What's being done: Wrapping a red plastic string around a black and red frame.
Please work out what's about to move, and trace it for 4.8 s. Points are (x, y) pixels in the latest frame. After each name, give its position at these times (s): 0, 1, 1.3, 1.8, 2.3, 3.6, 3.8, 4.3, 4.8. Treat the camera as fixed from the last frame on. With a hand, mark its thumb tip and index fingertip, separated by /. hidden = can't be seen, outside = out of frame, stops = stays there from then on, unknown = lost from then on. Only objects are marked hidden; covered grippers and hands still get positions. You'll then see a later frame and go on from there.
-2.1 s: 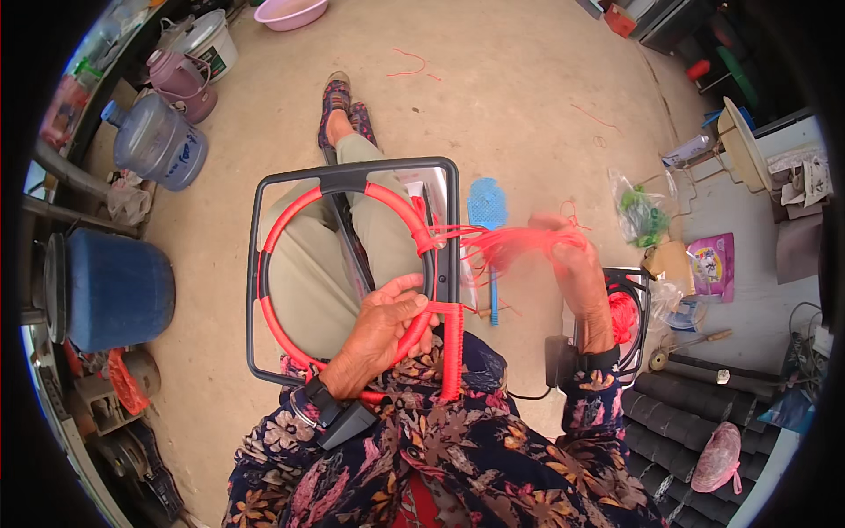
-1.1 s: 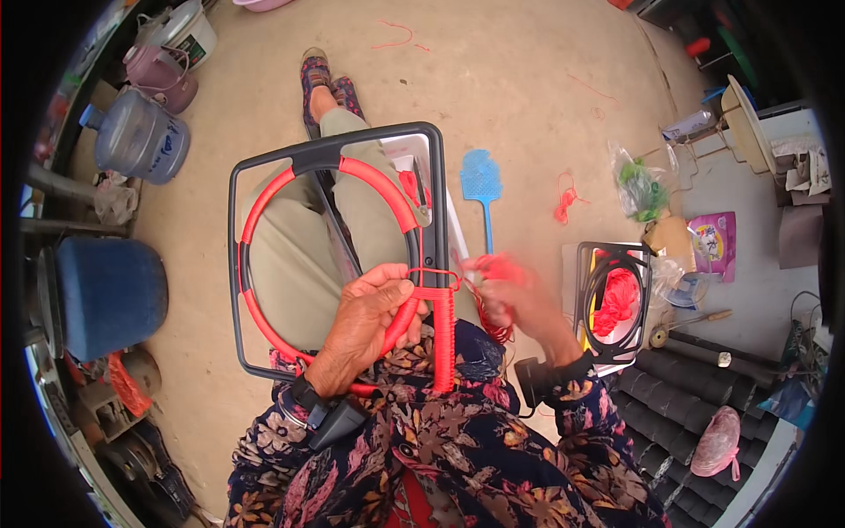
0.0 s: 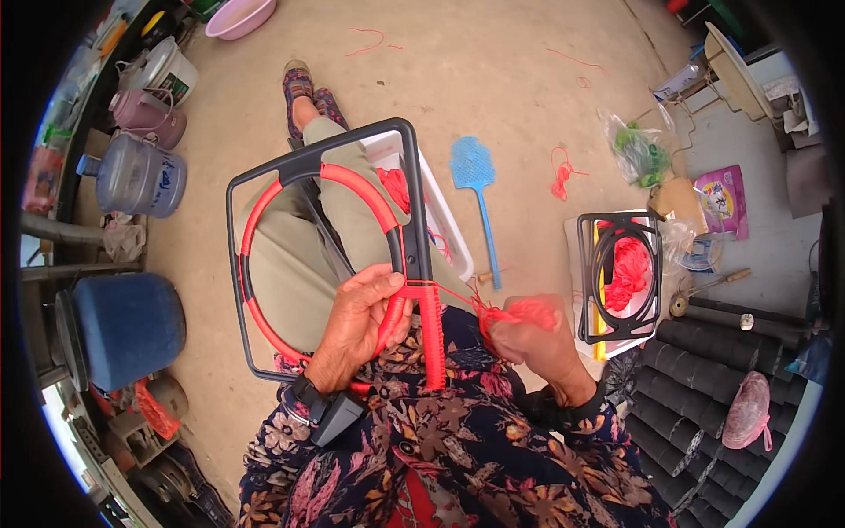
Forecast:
bundle of red plastic string: (518, 317) (456, 264) (463, 278) (452, 224) (431, 217) (363, 257) (361, 256) (358, 254) (352, 218)
left hand: (393, 274)/(405, 277) (393, 276)/(397, 283) (394, 281)/(398, 291) (392, 278)/(395, 290) (387, 280)/(394, 289) (389, 275)/(397, 278) (388, 274)/(393, 276) stops
right hand: (501, 325)/(509, 340) (429, 275)/(431, 280) (437, 285)/(443, 300) (437, 248)/(430, 234) (436, 233)/(427, 219) (422, 255)/(408, 261) (461, 277)/(449, 278) (399, 216)/(402, 202) (355, 189)/(353, 198)

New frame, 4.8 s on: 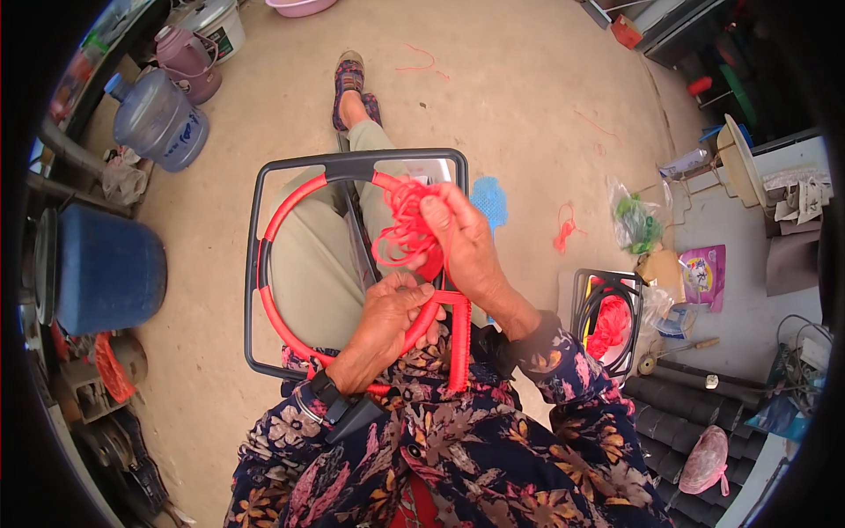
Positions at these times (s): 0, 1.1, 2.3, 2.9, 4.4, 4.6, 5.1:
bundle of red plastic string: (412, 227) (489, 306) (502, 348) (520, 310) (533, 314) (520, 311) (485, 296)
left hand: (429, 284)/(424, 286) (418, 283)/(418, 276) (445, 299)/(444, 306) (441, 291)/(438, 301) stops
right hand: (425, 201)/(416, 209) (480, 301)/(472, 307) (496, 346)/(496, 355) (517, 290)/(508, 283) (548, 276)/(535, 281) (531, 269)/(522, 275) (485, 317)/(479, 290)

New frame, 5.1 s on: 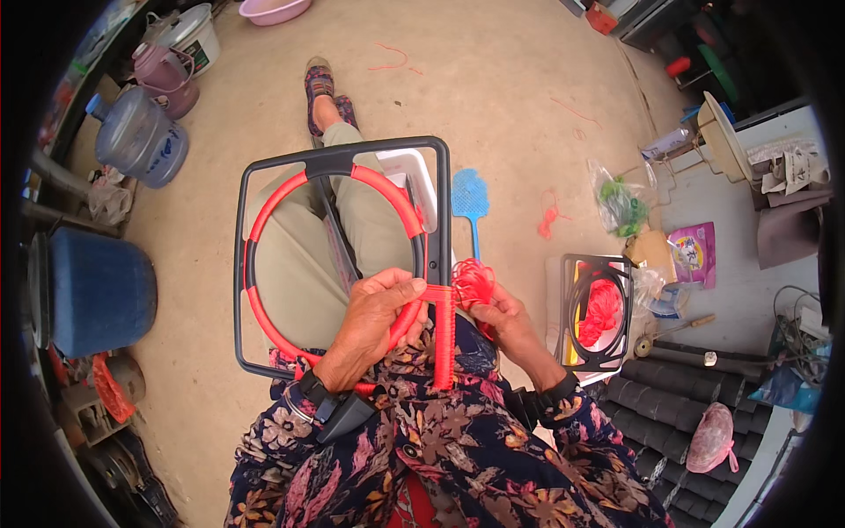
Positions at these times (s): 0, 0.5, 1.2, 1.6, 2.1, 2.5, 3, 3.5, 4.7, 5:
bundle of red plastic string: (473, 286) (486, 201) (388, 253) (389, 256) (424, 253) (430, 254) (421, 248) (424, 250) (412, 224) (418, 221)
left hand: (420, 279)/(421, 290) (419, 277)/(420, 288) (417, 278)/(423, 286) (418, 277)/(426, 282) (430, 274)/(428, 279) (431, 274)/(430, 280) (422, 274)/(421, 280) (411, 280)/(411, 286) (415, 279)/(407, 280) (408, 276)/(397, 269)
right hand: (474, 307)/(467, 281) (494, 227)/(488, 189) (426, 268)/(416, 250) (422, 267)/(412, 248) (369, 385)/(348, 345) (200, 412)/(164, 379) (199, 379)/(155, 330) (678, 373)/(693, 349) (405, 241)/(402, 237) (404, 258)/(400, 254)

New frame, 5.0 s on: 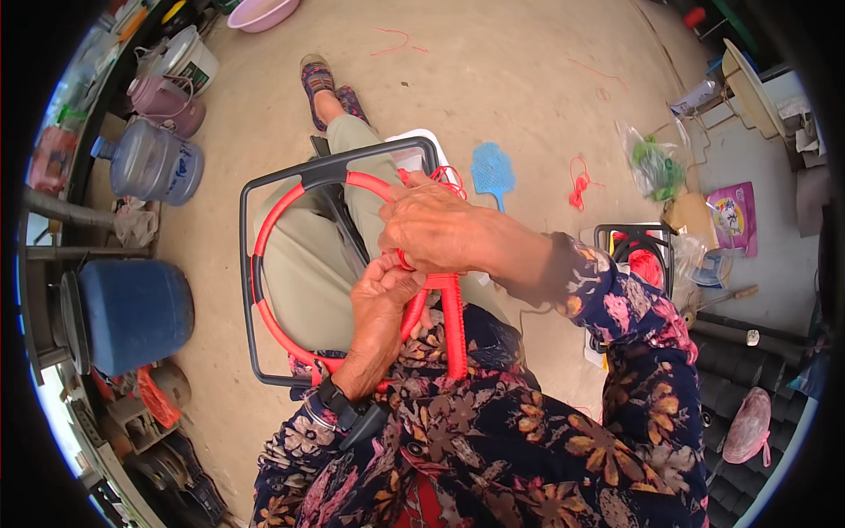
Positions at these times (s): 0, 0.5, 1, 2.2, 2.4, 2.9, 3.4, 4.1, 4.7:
black and red plastic frame: (343, 264) (350, 257) (347, 259) (343, 266) (344, 266) (347, 266) (344, 267) (366, 263) (333, 250)
bundle of red plastic string: (422, 211) (408, 209) (410, 221) (590, 280) (525, 250) (522, 259) (499, 259) (502, 305) (540, 278)
left hand: (418, 271)/(407, 264) (414, 274)/(416, 270) (416, 271)/(418, 267) (419, 271)/(430, 261) (417, 273)/(429, 262) (415, 268)/(425, 270) (412, 278)/(420, 276) (478, 280)/(478, 288) (429, 273)/(431, 282)
right hand: (413, 252)/(408, 249) (449, 260)/(438, 240) (474, 242)/(463, 234) (590, 275)/(597, 274) (515, 235)/(511, 244) (502, 276)/(503, 266) (468, 310)/(462, 284) (483, 353)/(479, 339) (513, 319)/(498, 288)

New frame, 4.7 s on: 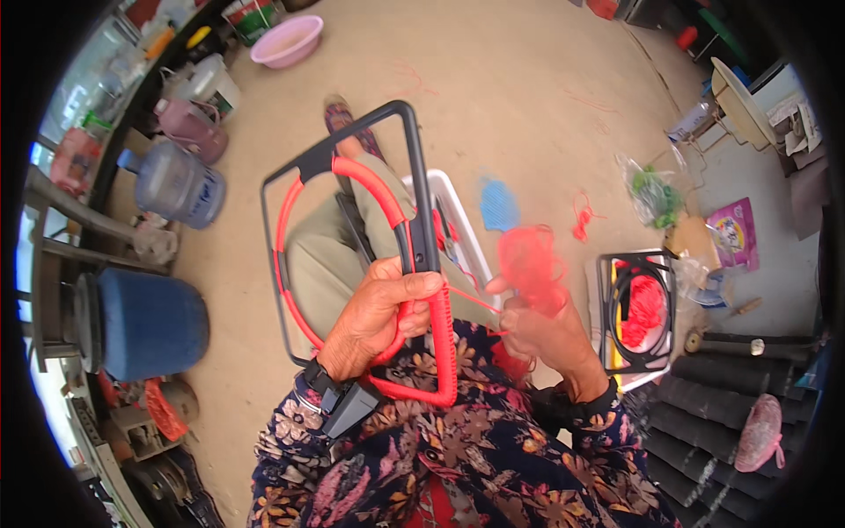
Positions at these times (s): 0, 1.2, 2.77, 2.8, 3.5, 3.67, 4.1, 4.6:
black and red plastic frame: (354, 253) (369, 265) (383, 304) (384, 304) (423, 266) (414, 202) (418, 196) (400, 240)
bundle of red plastic string: (528, 280) (549, 248) (420, 249) (422, 249) (495, 205) (515, 150) (457, 147) (402, 207)
left hand: (433, 274)/(435, 285) (420, 349)/(446, 348) (422, 387)/(446, 387) (422, 389)/(447, 386) (459, 356)/(468, 346) (460, 289)/(468, 254) (397, 247)/(414, 232) (412, 282)/(421, 269)
right hand: (506, 316)/(493, 291) (514, 295)/(495, 288) (408, 322)/(388, 298) (410, 320)/(390, 298) (454, 267)/(435, 232) (459, 214)/(444, 188) (426, 185)/(422, 171) (387, 230)/(392, 223)

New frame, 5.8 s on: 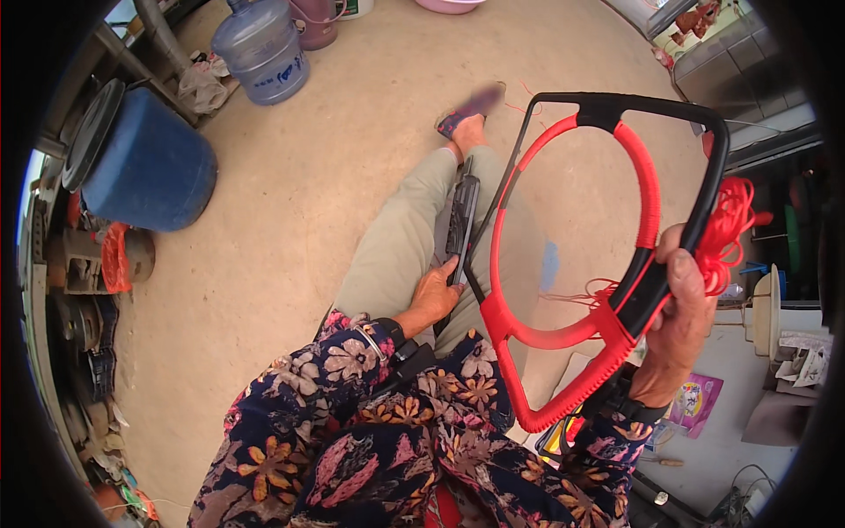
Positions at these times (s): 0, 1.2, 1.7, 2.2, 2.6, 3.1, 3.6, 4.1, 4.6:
black and red plastic frame: (588, 244) (502, 249) (483, 243) (478, 249) (475, 251) (475, 244) (476, 236) stops
bundle of red plastic string: (720, 244) (580, 223) (528, 219) (512, 234) (565, 260) (609, 342) (510, 294) (483, 309) (485, 306)
flat black plastic piece: (461, 227) (461, 242) (456, 240) (478, 228) stops
left hand: (458, 286)/(455, 256) (440, 266)/(448, 271) (449, 284)/(456, 290) (464, 297)/(466, 283) (460, 294)/(470, 278) (464, 280)/(476, 263) (467, 263)/(479, 247) (473, 251)/(490, 251) (474, 244)/(489, 246)
right hand: (680, 252)/(663, 254) (550, 227)/(545, 235) (505, 217)/(506, 229) (489, 233)/(490, 242) (553, 254)/(543, 248) (600, 330)/(599, 325) (488, 300)/(484, 291) (462, 312)/(454, 332) (469, 307)/(460, 331)

